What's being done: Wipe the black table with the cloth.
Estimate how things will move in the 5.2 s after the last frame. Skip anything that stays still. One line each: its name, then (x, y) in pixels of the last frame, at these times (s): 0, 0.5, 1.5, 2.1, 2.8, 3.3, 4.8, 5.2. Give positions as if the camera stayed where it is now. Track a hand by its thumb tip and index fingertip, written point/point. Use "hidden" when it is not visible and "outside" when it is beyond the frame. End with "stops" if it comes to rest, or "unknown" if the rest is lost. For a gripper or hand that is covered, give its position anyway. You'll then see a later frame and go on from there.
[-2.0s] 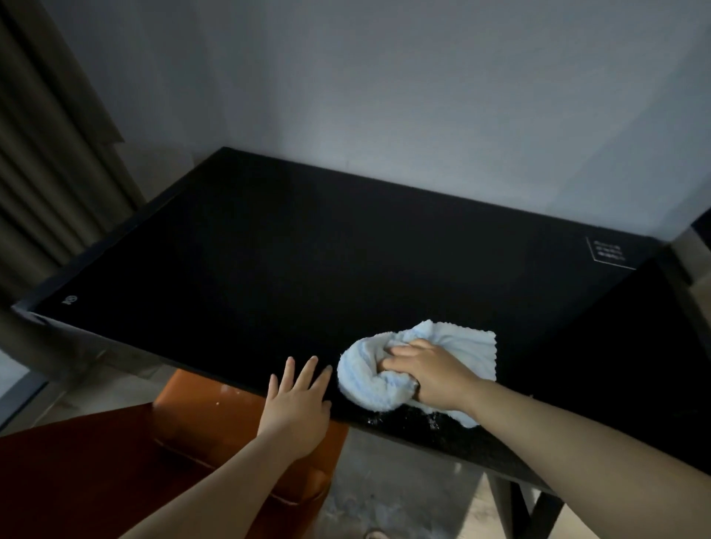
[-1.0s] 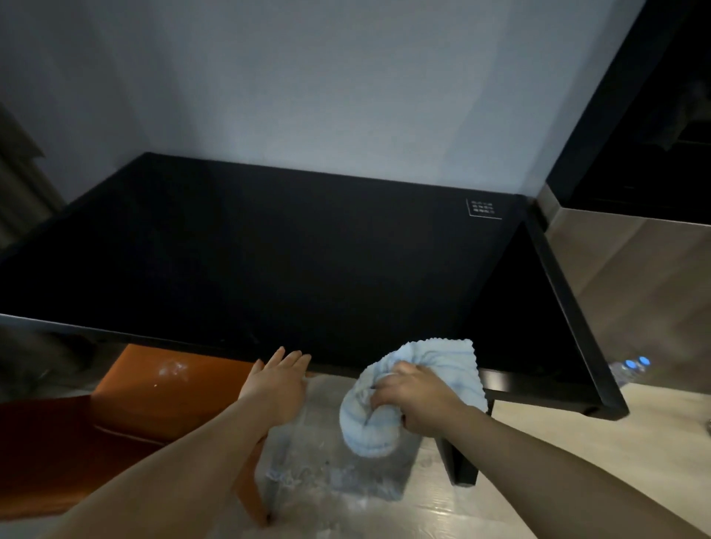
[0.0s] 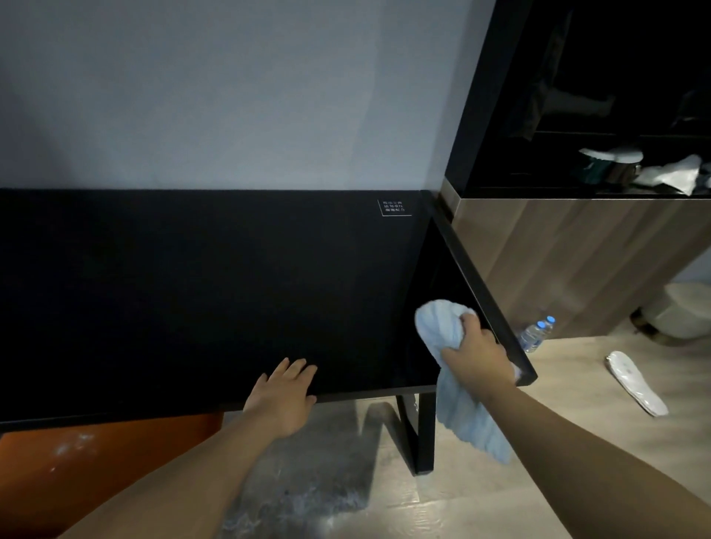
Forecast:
light blue cloth: (458, 378) (398, 413) (462, 400) (392, 377) (293, 327) (129, 351) (518, 499) (371, 481)
left hand: (314, 392)/(315, 357) (315, 395)/(306, 360) (322, 409)/(314, 368) (298, 386)/(286, 348) (97, 362)/(90, 333) outside/(4, 356) (356, 403)/(362, 368) (335, 397)/(332, 367)
right hand: (444, 349)/(461, 317) (398, 428)/(389, 398) (484, 372)/(485, 349) (378, 363)/(375, 336) (256, 309)/(274, 289) (85, 365)/(73, 357) (503, 464)/(487, 433) (353, 435)/(346, 415)

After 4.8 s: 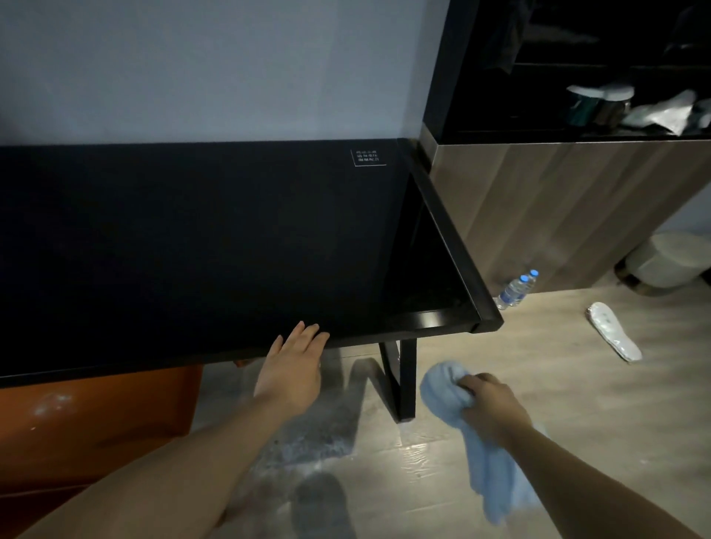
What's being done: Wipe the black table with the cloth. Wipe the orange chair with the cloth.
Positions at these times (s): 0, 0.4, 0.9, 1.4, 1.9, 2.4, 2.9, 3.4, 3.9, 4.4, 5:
light blue cloth: (478, 436) (327, 423) (212, 354) (136, 405) (78, 373) (245, 356) (283, 386) (301, 444) (100, 505) outside outside
orange chair: (78, 450) (78, 450) (78, 450) (78, 450) (78, 450) (78, 450) (78, 450) (78, 450) (78, 450) (78, 450) (56, 443)
left hand: (318, 352)/(325, 319) (292, 346)/(291, 318) (111, 359)/(133, 333) outside outside (47, 360)/(57, 333) (136, 390)/(144, 360) (168, 417)/(174, 386) (56, 421)/(78, 411) outside outside
right hand: (465, 404)/(452, 378) (311, 382)/(304, 363) (221, 291)/(217, 292) (106, 415)/(115, 394) (61, 378)/(41, 340) (235, 330)/(248, 301) (282, 385)/(288, 366) (297, 394)/(296, 376) (67, 457)/(99, 416) outside outside

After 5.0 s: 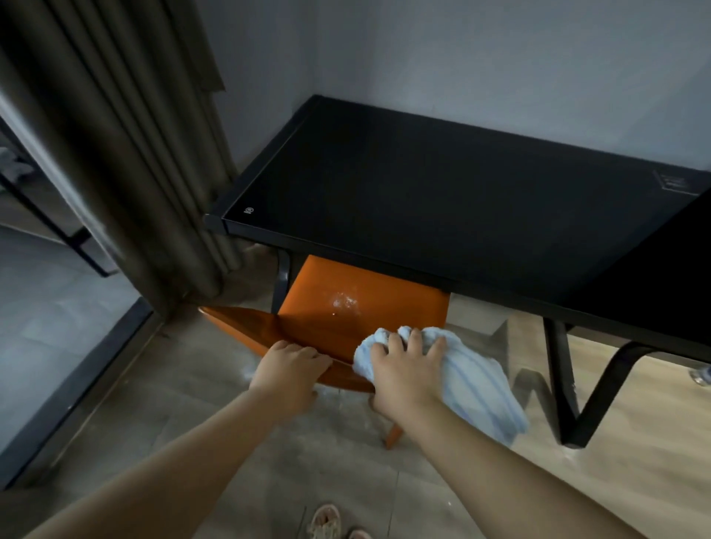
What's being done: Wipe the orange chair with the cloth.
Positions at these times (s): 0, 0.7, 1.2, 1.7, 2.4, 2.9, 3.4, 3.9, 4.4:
light blue cloth: (444, 376) (444, 378) (448, 379) (450, 496) outside outside (552, 507) (492, 430) (450, 390)
orange chair: (339, 330) (342, 331) (342, 333) (334, 378) (324, 467) (339, 494) stops
left hand: (322, 386)/(334, 357) (301, 362)/(311, 359) (302, 364)/(305, 363) (282, 462)/(286, 455) outside outside (430, 463)/(425, 444) (412, 484)/(385, 466) (386, 470)/(347, 465)
right hand: (382, 384)/(375, 336) (377, 382)/(372, 343) (380, 372)/(369, 355) (369, 481)/(361, 457) outside outside (503, 460)/(506, 443) (469, 411)/(461, 384) (419, 391)/(410, 366)

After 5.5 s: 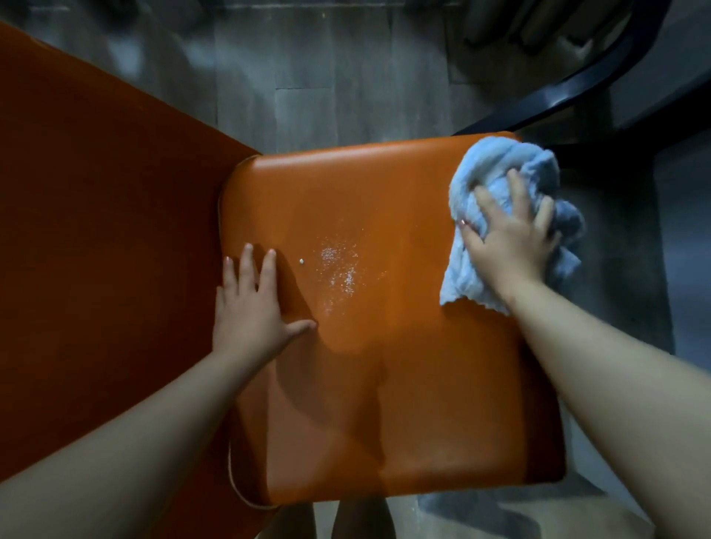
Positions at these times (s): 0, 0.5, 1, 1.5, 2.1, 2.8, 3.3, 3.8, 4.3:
light blue cloth: (505, 222) (487, 181) (487, 180) (483, 193) (460, 213) (355, 222) (348, 222) (315, 236) (357, 226)
left hand: (316, 320)/(263, 242) (314, 315)/(260, 233) (317, 315)/(264, 233) (316, 316)/(265, 234) (317, 313)/(265, 233) (235, 292)/(220, 239) (232, 278)/(216, 239) (224, 284)/(218, 240) (224, 276)/(215, 237)
right hand: (457, 226)/(471, 192) (445, 163)/(463, 126) (453, 146)/(474, 109) (454, 161)/(474, 128) (428, 200)/(444, 171) (319, 229)/(300, 191) (310, 232)/(293, 195) (270, 249)/(259, 218) (308, 232)/(310, 196)

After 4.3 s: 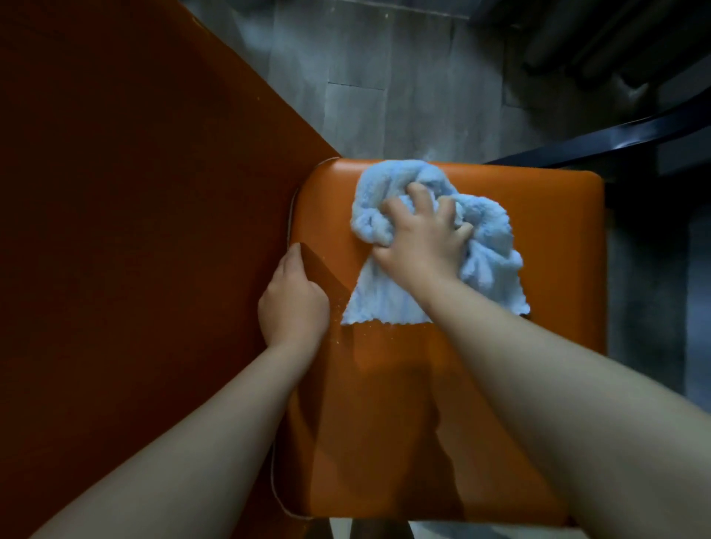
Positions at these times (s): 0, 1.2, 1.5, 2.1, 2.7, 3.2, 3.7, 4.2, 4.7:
light blue cloth: (431, 244) (421, 212) (581, 225) (531, 199) (388, 201) (424, 175) (369, 190) (385, 178) (382, 188)
left hand: (293, 277)/(285, 235) (319, 286)/(306, 243) (320, 289)/(307, 239) (324, 296)/(307, 240) (300, 295)/(289, 251) (313, 290)/(292, 247) (320, 285)/(312, 266) (319, 285)/(303, 255) (319, 284)/(293, 245)
right hand: (379, 243)/(386, 207) (362, 200)/(368, 162) (553, 197)/(585, 172) (481, 174)/(500, 151) (332, 186)/(335, 154) (404, 148)/(417, 138) (313, 203)/(315, 168) (322, 176)/(334, 161) (359, 131)/(371, 138)

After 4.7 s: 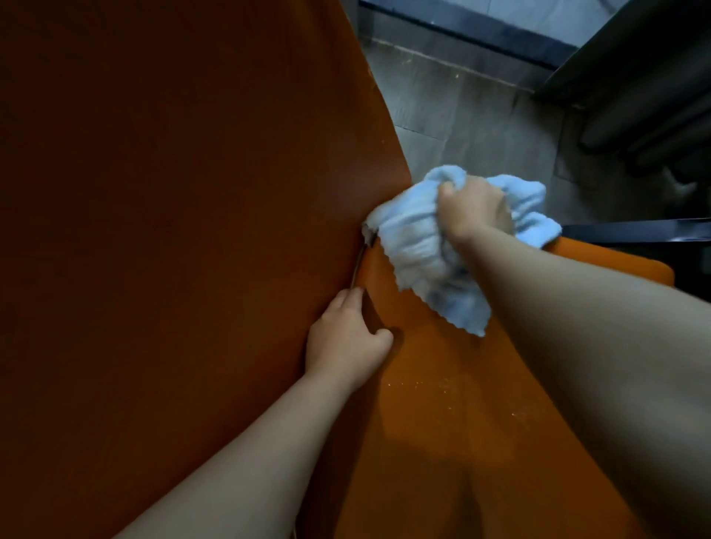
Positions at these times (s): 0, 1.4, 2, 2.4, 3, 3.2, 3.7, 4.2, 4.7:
light blue cloth: (455, 239) (472, 220) (434, 256) (603, 315) (600, 317) (634, 365) (668, 432) (472, 454) (392, 367)
left hand: (384, 321)/(361, 277) (388, 327)/(366, 287) (367, 329)/(361, 300) (382, 320)/(372, 263) (440, 356)/(435, 299) (453, 365)/(447, 306) (566, 387)/(566, 312) (508, 402)/(449, 336) (448, 315)/(410, 272)
right hand: (449, 183)/(453, 190) (426, 204)/(437, 194) (370, 256)/(378, 216) (565, 325)/(579, 290) (550, 320)/(573, 284) (624, 362)/(651, 341) (672, 443)/outside (576, 324)/(555, 345) (536, 350)/(539, 347)

